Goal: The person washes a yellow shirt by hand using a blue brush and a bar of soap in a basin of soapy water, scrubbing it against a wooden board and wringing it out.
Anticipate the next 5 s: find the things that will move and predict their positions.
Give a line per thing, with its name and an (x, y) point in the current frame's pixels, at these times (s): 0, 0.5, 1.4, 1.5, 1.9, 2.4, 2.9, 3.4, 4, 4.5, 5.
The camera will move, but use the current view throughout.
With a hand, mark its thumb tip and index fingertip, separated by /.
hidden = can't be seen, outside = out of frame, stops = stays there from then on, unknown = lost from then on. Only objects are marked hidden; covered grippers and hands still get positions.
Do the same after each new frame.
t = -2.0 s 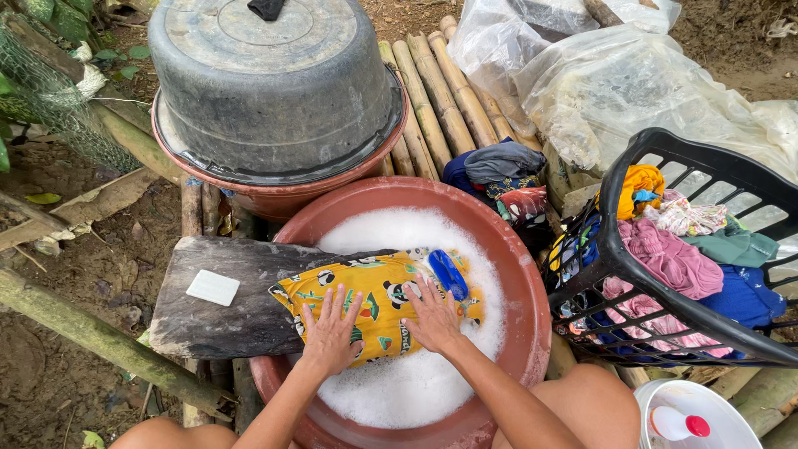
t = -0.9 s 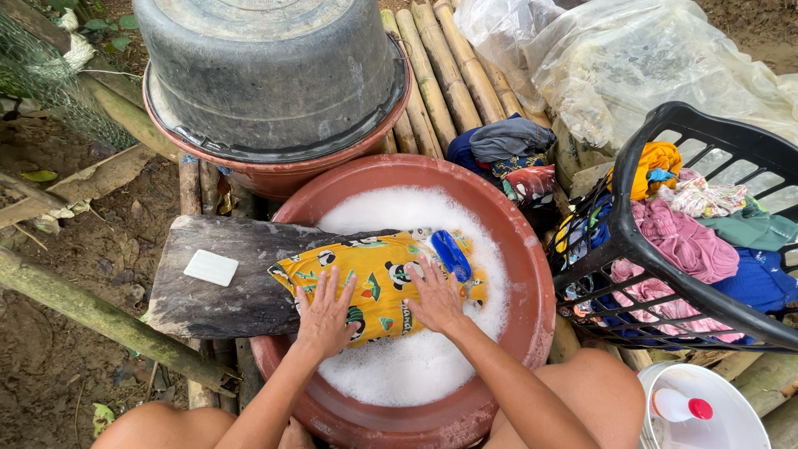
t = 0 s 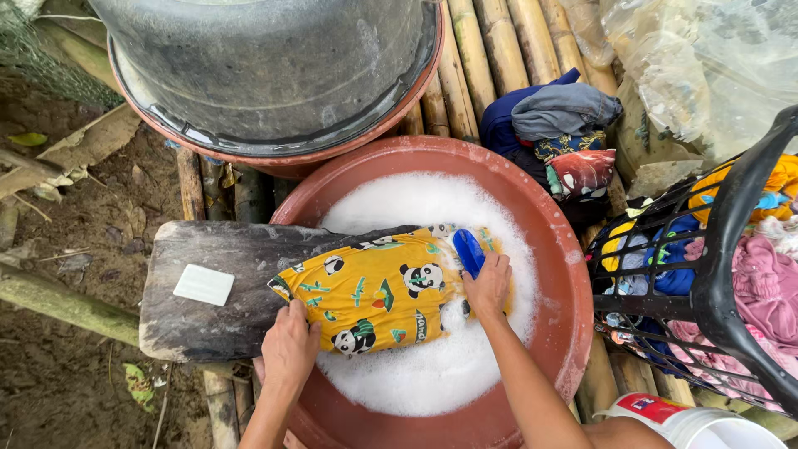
yellow panda-print shirt: (378, 289) (383, 293) (369, 297) (352, 306) (365, 304) (363, 310) (385, 304) (388, 304) (377, 305) (412, 273) (393, 283)
blue scrub brush: (469, 252) (481, 252) (506, 288) (529, 292) (420, 244) (376, 266) (317, 302) (287, 332) (466, 289) (362, 248) (311, 286)
left hand: (317, 324)/(300, 315) (325, 310)/(309, 309) (291, 310)/(300, 278) (247, 331)/(274, 293) (290, 301)/(269, 281) (284, 314)/(273, 300) (270, 318)/(262, 316) (271, 321)/(264, 323) (333, 347)/(328, 300) (296, 307)/(281, 277) (295, 318)/(289, 311)
right hand: (466, 275)/(485, 256) (471, 274)/(496, 264) (492, 301)/(509, 285) (511, 302)/(530, 280) (414, 261)/(441, 229) (373, 280)/(380, 274) (319, 323)/(308, 298) (305, 333)/(303, 308) (458, 296)/(471, 290) (364, 278)/(374, 238) (314, 315)/(311, 285)

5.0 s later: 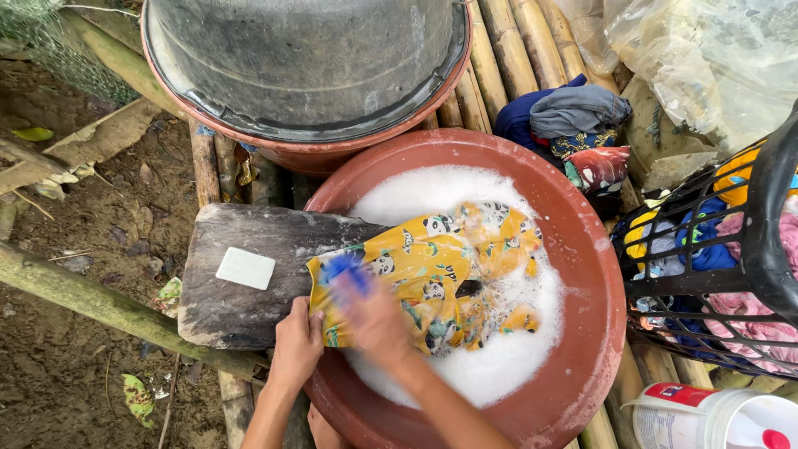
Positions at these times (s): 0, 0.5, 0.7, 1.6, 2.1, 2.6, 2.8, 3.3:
yellow panda-print shirt: (418, 274) (429, 272) (416, 283) (406, 281) (404, 282) (401, 287) (414, 285) (417, 277)
blue scrub brush: (347, 276) (377, 264) (482, 247) (478, 264) (492, 271) (466, 271) (338, 316) (448, 332)
left hand: (321, 311)/(315, 303) (320, 323)/(312, 313) (329, 320)/(327, 314) (300, 312)/(284, 292) (305, 309)/(290, 289) (302, 308)/(288, 279) (302, 304)/(293, 293) (339, 295)/(350, 278)
right hand: (344, 306)/(341, 276) (377, 280)/(383, 286) (465, 256)/(477, 234) (463, 273)/(475, 251) (468, 279)/(480, 259) (451, 277)/(461, 258) (337, 340)/(351, 315) (450, 332)/(462, 319)

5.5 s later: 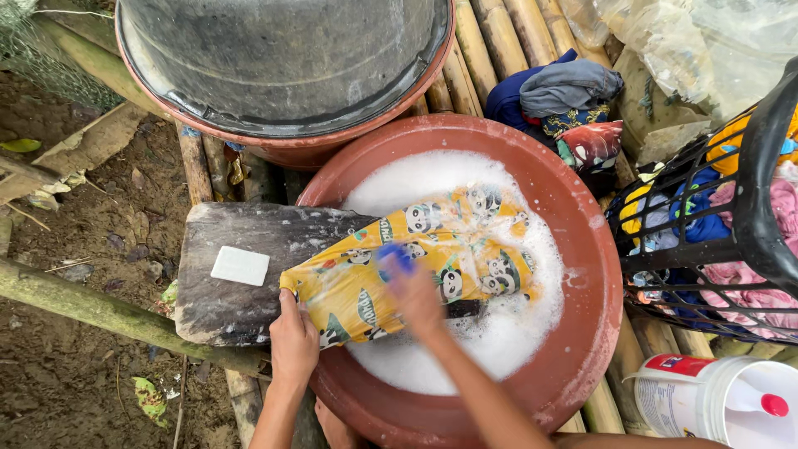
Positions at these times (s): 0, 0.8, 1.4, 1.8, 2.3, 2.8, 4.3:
yellow panda-print shirt: (424, 256) (423, 258) (415, 258) (431, 292) (400, 284) (390, 283) (429, 263)
blue scrub brush: (394, 262) (383, 256) (488, 274) (617, 276) (437, 227) (413, 250) (557, 253)
left hand: (301, 306)/(289, 289) (305, 301)/(296, 286) (367, 278)/(364, 247) (327, 364)/(322, 275) (318, 295)/(296, 266) (303, 304)/(295, 282) (391, 250)/(398, 252)
right hand: (384, 286)/(387, 260) (373, 263)/(380, 267) (479, 269)/(516, 253) (601, 277)/(619, 274) (427, 251)/(438, 230) (407, 260)/(400, 260) (547, 256)/(556, 253)

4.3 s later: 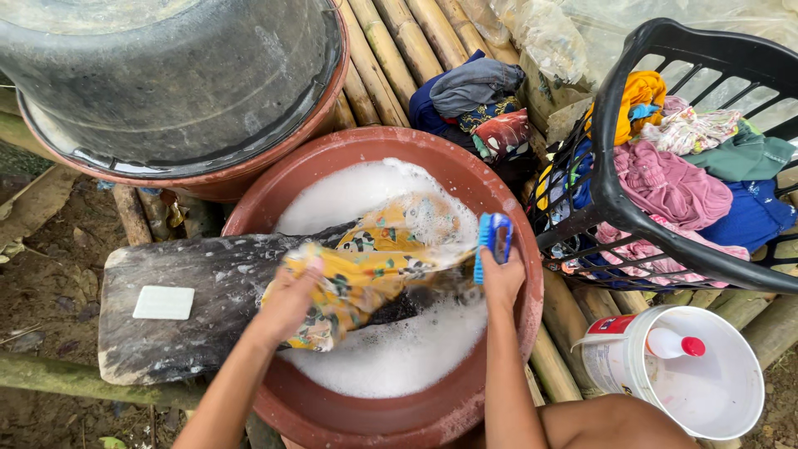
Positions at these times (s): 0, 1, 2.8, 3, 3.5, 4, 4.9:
yellow panda-print shirt: (368, 274) (332, 327) (337, 325) (339, 322) (341, 322) (338, 317) (332, 302)
blue scrub brush: (494, 244) (355, 244) (402, 285) (379, 281) (385, 258) (436, 241) (381, 218)
left hand: (321, 269)/(332, 268) (260, 344)/(238, 370) (259, 343)/(252, 367) (262, 342)/(255, 361) (262, 345)/(257, 362) (230, 366)/(205, 380) (259, 292)/(240, 292)
right hand: (484, 248)/(494, 244) (340, 269)/(354, 248) (390, 303)/(394, 279) (369, 299)/(378, 284) (373, 271)/(381, 274) (429, 247)/(445, 217) (373, 233)/(382, 202)

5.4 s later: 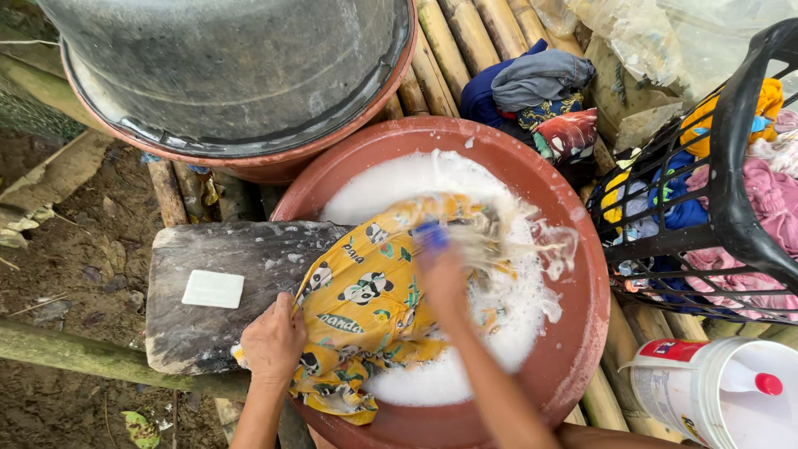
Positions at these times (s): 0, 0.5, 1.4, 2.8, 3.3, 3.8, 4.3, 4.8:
yellow panda-print shirt: (374, 297) (375, 302) (365, 303) (380, 308) (379, 314) (381, 333) (367, 342) (386, 333)
blue scrub brush: (431, 238) (422, 251) (437, 249) (478, 225) (513, 208) (523, 272) (478, 316) (541, 277)
left hand: (298, 312)/(288, 310) (300, 313)/(290, 311) (293, 295)/(287, 297) (288, 320)/(292, 319) (308, 326)/(308, 330) (275, 315)/(278, 323) stops
right hand: (415, 260)/(439, 250) (413, 257)/(411, 271) (422, 270)/(430, 242) (467, 227)/(467, 228) (497, 217)/(508, 205) (529, 273)/(517, 262) (487, 311)/(469, 308) (553, 285)/(528, 246)

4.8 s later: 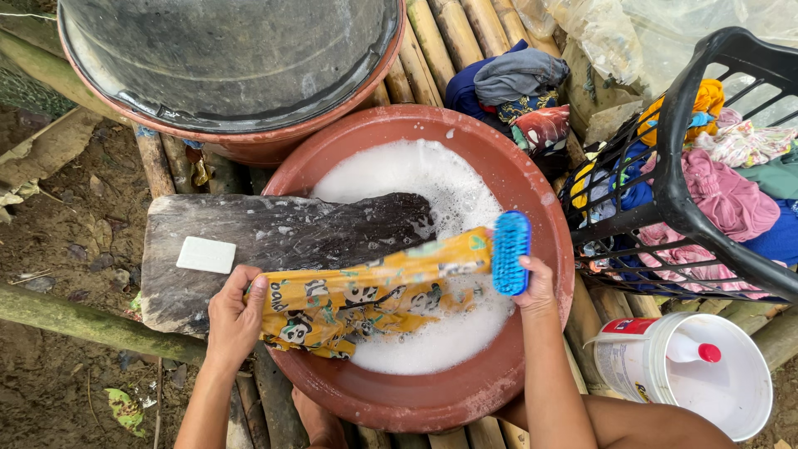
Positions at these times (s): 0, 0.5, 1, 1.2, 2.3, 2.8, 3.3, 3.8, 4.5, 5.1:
yellow panda-print shirt: (368, 297) (373, 279) (353, 280) (368, 271) (372, 278) (363, 281) (345, 255) (346, 256) (341, 255) (332, 271)
blue scrub brush: (511, 252) (498, 203) (440, 219) (289, 282) (299, 262) (433, 220) (290, 279) (295, 288) (434, 207) (453, 239)
left hand: (267, 277)/(265, 283) (281, 279)/(282, 287) (269, 290)/(258, 284) (267, 281)/(258, 278) (265, 287)/(255, 283) (317, 273)/(319, 268) (265, 271)/(254, 268) (266, 273)/(255, 266) (277, 272)/(262, 269) (281, 280)/(264, 280)
right hand: (522, 257)/(501, 225) (488, 204)/(494, 191) (416, 229)/(423, 211) (302, 287)/(319, 255) (292, 287)/(285, 261) (423, 222)/(447, 206) (293, 275)/(304, 253) (284, 320)/(286, 297) (421, 221)/(429, 198) (443, 246)/(456, 246)

